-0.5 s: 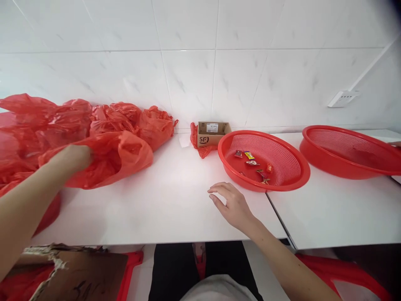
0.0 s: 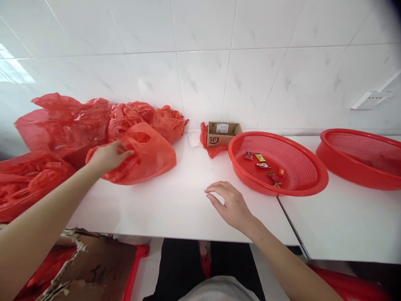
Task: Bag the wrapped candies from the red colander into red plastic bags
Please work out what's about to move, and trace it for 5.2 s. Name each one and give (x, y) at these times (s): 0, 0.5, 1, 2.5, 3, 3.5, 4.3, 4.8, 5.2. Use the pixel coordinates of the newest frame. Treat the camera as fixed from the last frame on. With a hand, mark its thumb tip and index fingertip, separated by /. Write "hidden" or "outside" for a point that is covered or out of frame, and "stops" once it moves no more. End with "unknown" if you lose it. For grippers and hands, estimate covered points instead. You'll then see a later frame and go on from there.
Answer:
large open red bag of spare bags: (137, 156) (150, 158) (148, 163) (121, 163) stops
red plastic bag with handles: hidden hidden hidden (193, 190) (194, 211) (206, 211) (206, 201) (204, 215) (207, 208)
left hand: (134, 152)/(125, 150) (158, 175)/(157, 170) (151, 175)/(151, 166) (174, 187)/(175, 184) (174, 191)/(173, 186) (196, 197)/(198, 188) (176, 205)/(173, 180) (190, 204)/(176, 188) (176, 216)/(178, 213)
right hand: (211, 194)/(206, 194) (148, 163)/(148, 157) (161, 173)/(163, 167) (212, 219)/(202, 222) (201, 200)/(207, 202) (207, 212)/(200, 216) (228, 209)/(223, 185) (206, 232)/(204, 227) unknown

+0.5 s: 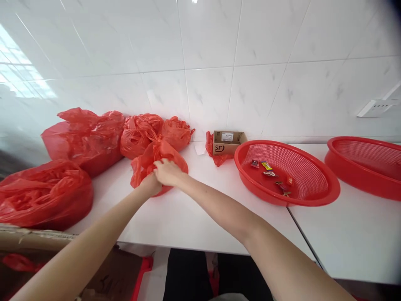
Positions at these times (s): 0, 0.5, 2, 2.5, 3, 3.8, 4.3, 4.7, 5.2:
large open red bag of spare bags: (158, 166) (156, 170) (131, 170) stops
red plastic bag with handles: hidden hidden (201, 198) (203, 219) (216, 219) (214, 209) (213, 223) (216, 217) (223, 213)
left hand: (166, 183)/(165, 177) (159, 182)/(159, 173) (183, 194)/(183, 191) (183, 198)/(182, 193) (206, 204)/(207, 196) (185, 212)/(182, 188) (199, 212)/(184, 196) (186, 224)/(187, 220) (201, 212)/(198, 197)
right hand: (158, 171)/(158, 165) (169, 180)/(171, 175) (221, 228)/(211, 230) (210, 208)/(216, 210) (217, 219)/(209, 224) (237, 217)/(231, 193) (215, 242)/(213, 237) unknown

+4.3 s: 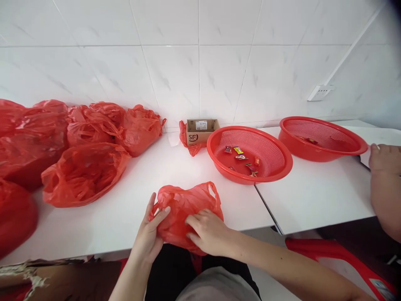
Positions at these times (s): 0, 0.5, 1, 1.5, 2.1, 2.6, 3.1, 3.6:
red plastic bag with handles: (187, 215) (189, 208) (195, 203) (202, 203) (204, 200) (205, 202) (205, 200) (203, 199)
yellow and dark red wrapped candies: (237, 150) (237, 150) (237, 150) (229, 152) (209, 189) stops
red and white patterned wrapped candies: (241, 157) (241, 157) (241, 157) (241, 157) (241, 157) (236, 164) (216, 175) (200, 188)
left hand: (170, 207)/(155, 193) (155, 223)/(158, 218) (169, 208)/(168, 193) (172, 200)/(171, 190) (182, 194)/(173, 182) (181, 196)/(170, 184) (182, 193)/(172, 182) (181, 194)/(171, 181)

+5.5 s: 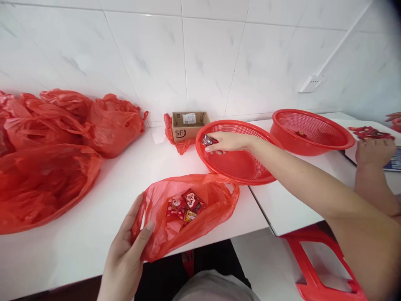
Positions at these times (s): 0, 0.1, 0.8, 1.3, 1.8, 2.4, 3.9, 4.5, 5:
red plastic bag with handles: (185, 213) (186, 212) (179, 218) (182, 219) (147, 228) (172, 204) (161, 213) (131, 224) (134, 241)
red plastic colander: (239, 152) (239, 152) (243, 155) (248, 166) stops
dark silver wrapped candy: (209, 140) (205, 147) (175, 209) (175, 209) hidden hidden hidden hidden hidden
left hand: (153, 213)/(141, 195) (153, 212)/(141, 194) (146, 213)/(134, 196) (137, 241)/(138, 229) outside/(7, 160) (168, 226)/(160, 207) (104, 186)/(119, 174) (29, 178)/(31, 172) (159, 172)/(159, 178)
right hand: (218, 145)/(216, 142) (204, 161)/(203, 157) (233, 206)/(224, 196) (224, 198)/(223, 190) (223, 128)/(226, 135) (213, 188)/(209, 182) (200, 153)/(198, 157) (182, 141)/(173, 138) (92, 173)/(81, 176)

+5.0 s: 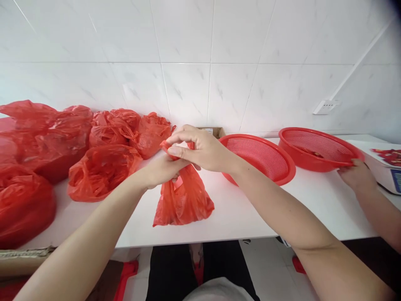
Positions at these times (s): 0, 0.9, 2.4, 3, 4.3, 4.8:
red plastic bag with handles: (182, 196) (186, 192) (182, 193) (188, 205) hidden hidden
left hand: (196, 161)/(194, 166) (172, 166)/(180, 163) (185, 177)/(187, 177) (182, 187)/(180, 176) unknown
right hand: (172, 152)/(166, 153) (180, 164)/(173, 164) (188, 173)/(187, 167) (185, 190)/(186, 181) (193, 200)/(192, 202) (197, 212)/(198, 213)

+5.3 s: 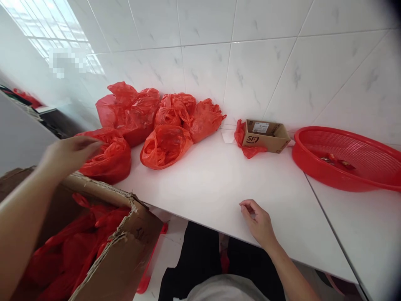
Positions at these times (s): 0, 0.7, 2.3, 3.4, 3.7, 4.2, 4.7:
large open red bag of spare bags: (165, 146) (154, 137) (160, 156) stops
crumpled empty red plastic bag: hidden hidden (210, 159) (276, 216) (292, 191) (269, 192) (263, 196)
left hand: (112, 140)/(107, 142) (157, 126)/(152, 123) (214, 122)/(217, 127) (246, 203)/(250, 184) (235, 190)/(246, 181) (248, 193)/(252, 194) (249, 202)/(247, 204)
right hand: (242, 207)/(240, 209) (243, 206)/(240, 209) (256, 191)/(243, 190) (350, 198)/(343, 193) (370, 197)/(366, 191) (266, 210)/(264, 206) (261, 215)/(261, 216)

